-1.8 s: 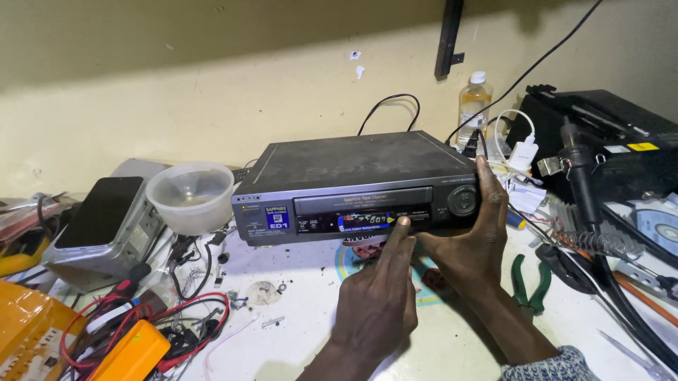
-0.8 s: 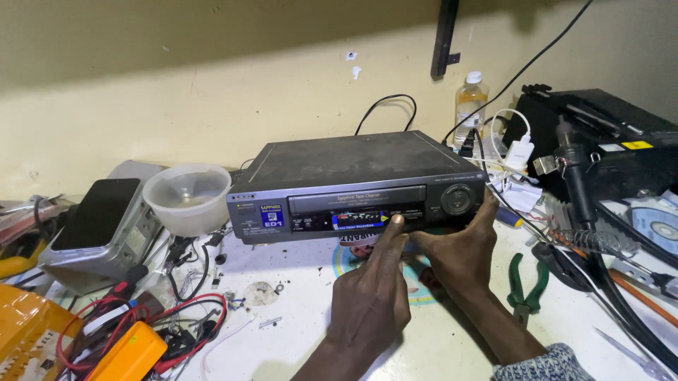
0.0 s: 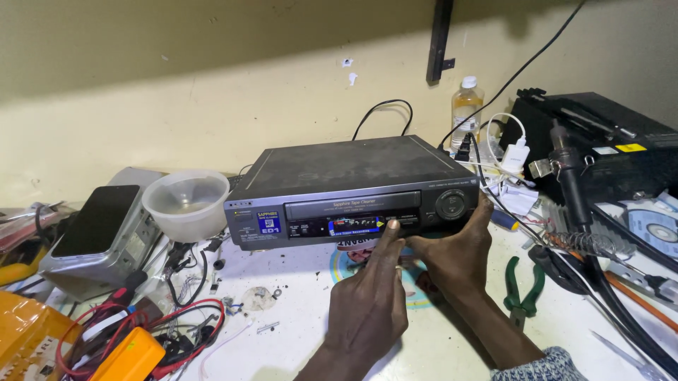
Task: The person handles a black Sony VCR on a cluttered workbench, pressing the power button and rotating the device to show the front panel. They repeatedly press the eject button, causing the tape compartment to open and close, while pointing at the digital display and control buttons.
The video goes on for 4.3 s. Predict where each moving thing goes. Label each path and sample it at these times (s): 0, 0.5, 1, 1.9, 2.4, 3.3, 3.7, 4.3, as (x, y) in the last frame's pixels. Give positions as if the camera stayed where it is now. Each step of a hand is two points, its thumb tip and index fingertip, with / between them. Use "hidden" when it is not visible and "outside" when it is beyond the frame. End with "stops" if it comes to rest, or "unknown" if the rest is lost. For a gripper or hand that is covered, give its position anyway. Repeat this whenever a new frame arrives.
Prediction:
left hand: (393, 276)/(399, 238) (344, 256)/(332, 232) (230, 229)/(220, 197) (236, 222)/(226, 187) stops

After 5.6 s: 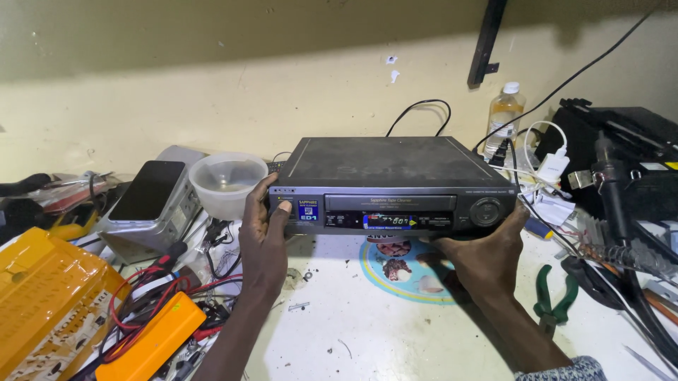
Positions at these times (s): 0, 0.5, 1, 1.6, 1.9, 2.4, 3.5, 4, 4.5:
left hand: (282, 205)/(271, 173) (426, 285)/(421, 276) (414, 287)/(425, 248) (405, 304)/(424, 254) (403, 301)/(423, 252) (380, 254)/(373, 250) (335, 248)/(322, 261) (350, 265)/(336, 249) (340, 245)/(339, 252)
right hand: (433, 233)/(509, 202) (434, 237)/(510, 197) (436, 239)/(511, 199) (435, 240)/(510, 198) (432, 240)/(507, 200) (432, 235)/(505, 198) (450, 250)/(513, 198) (396, 246)/(399, 213) (388, 247)/(389, 231)

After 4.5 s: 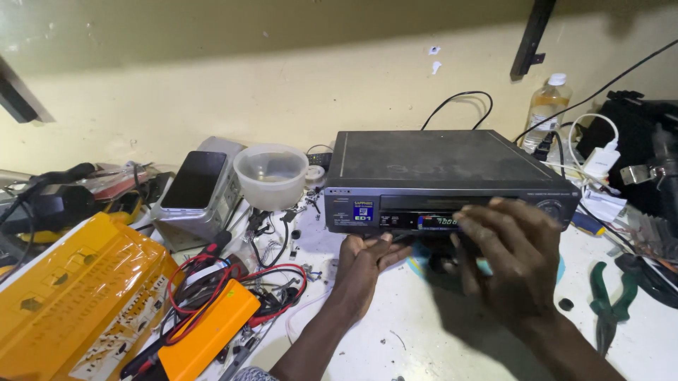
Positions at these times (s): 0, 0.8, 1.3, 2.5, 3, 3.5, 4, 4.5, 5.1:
left hand: (390, 235)/(386, 242) (383, 260)/(388, 237) (382, 255)/(379, 236) (403, 232)/(397, 239) (404, 235)/(397, 236) (403, 238)/(402, 236) (412, 235)/(415, 233) (404, 230)/(390, 219) (402, 229)/(387, 225)
right hand: (450, 236)/(452, 219) (395, 263)/(384, 222) (394, 262)/(382, 221) (399, 272)/(385, 229) (396, 273)/(384, 228) (396, 278)/(384, 226) (580, 195)/(576, 186) (584, 180)/(587, 135) (576, 193)/(581, 143)

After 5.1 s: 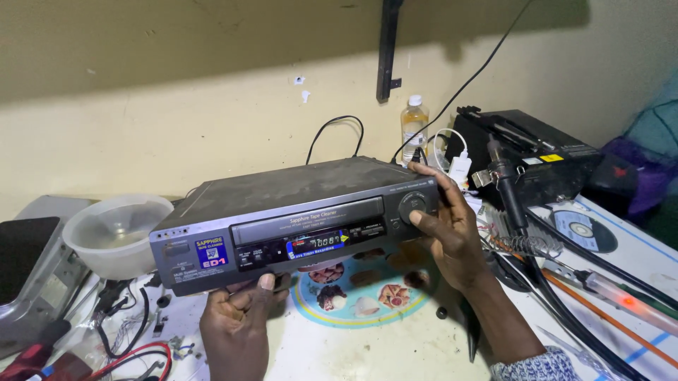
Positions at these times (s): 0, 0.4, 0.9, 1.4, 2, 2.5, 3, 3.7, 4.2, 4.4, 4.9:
right hand: (416, 217)/(417, 167) (416, 217)/(417, 170) (415, 210)/(415, 172) (420, 218)/(417, 174) (414, 216)/(419, 175) (415, 219)/(418, 175) (416, 218)/(419, 175) (358, 247)/(362, 227) (328, 255)/(340, 220) (325, 255)/(340, 220) (322, 263)/(337, 213)

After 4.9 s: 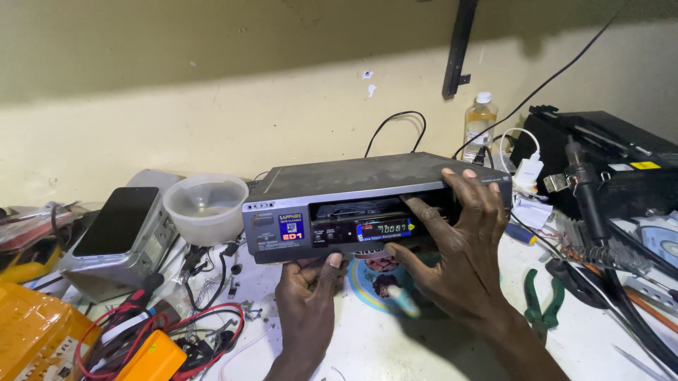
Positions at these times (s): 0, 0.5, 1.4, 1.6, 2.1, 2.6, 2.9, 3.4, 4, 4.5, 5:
black Sony VCR: (375, 206) (371, 195) (371, 190) (372, 192) stops
left hand: (336, 255)/(328, 254) (330, 237)/(321, 238) (330, 238)/(310, 233) (329, 238)/(311, 236) (330, 240)/(310, 235) (330, 239)/(310, 236) stops
right hand: (390, 246)/(409, 199) (384, 234)/(404, 179) (399, 229)/(405, 177) (449, 191)/(465, 137) (487, 180)/(480, 144) (492, 171)/(477, 147) (490, 171)/(480, 148) (491, 171)/(480, 150) (494, 176)/(482, 148) (495, 189)/(482, 146) (485, 190)/(480, 151)

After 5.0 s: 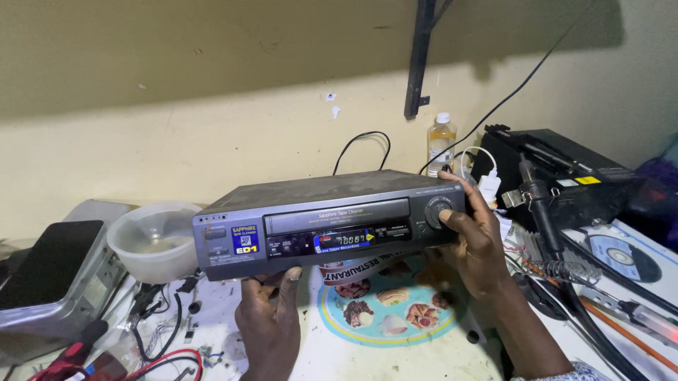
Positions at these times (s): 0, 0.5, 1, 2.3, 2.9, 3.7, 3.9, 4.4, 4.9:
right hand: (444, 214)/(438, 175) (467, 210)/(444, 174) (468, 226)/(455, 190) (461, 221)/(453, 201) (463, 222)/(455, 197) (428, 228)/(445, 198) (427, 231)/(445, 198) (426, 228)/(445, 198) (457, 227)/(445, 194)

